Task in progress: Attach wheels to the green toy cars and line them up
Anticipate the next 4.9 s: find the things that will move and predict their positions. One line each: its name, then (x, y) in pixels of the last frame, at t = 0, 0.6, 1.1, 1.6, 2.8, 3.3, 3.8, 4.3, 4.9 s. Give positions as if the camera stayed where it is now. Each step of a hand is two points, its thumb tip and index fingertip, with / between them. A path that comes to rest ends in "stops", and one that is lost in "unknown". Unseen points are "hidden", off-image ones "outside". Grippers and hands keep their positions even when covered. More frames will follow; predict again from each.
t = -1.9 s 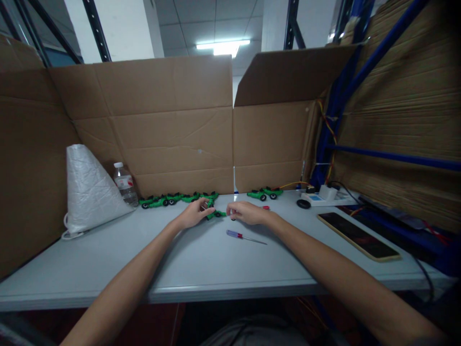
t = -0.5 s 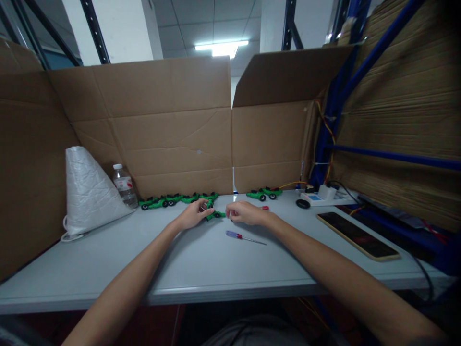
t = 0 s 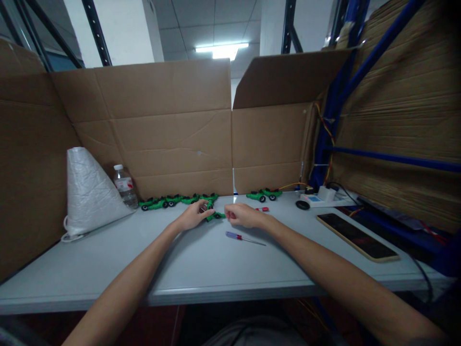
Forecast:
left hand: (214, 211)/(211, 207) (214, 211)/(211, 207) (215, 211)/(211, 207) (212, 201)/(212, 198) (218, 208)/(217, 210) (216, 204)/(215, 209) (212, 200)/(211, 205) stops
right hand: (233, 220)/(229, 220) (233, 222)/(228, 222) (232, 221)/(228, 222) (229, 213)/(226, 213) (227, 209)/(225, 213) (226, 207)/(229, 213) (226, 208)/(228, 212) (227, 211)/(224, 214) (230, 214)/(225, 213)

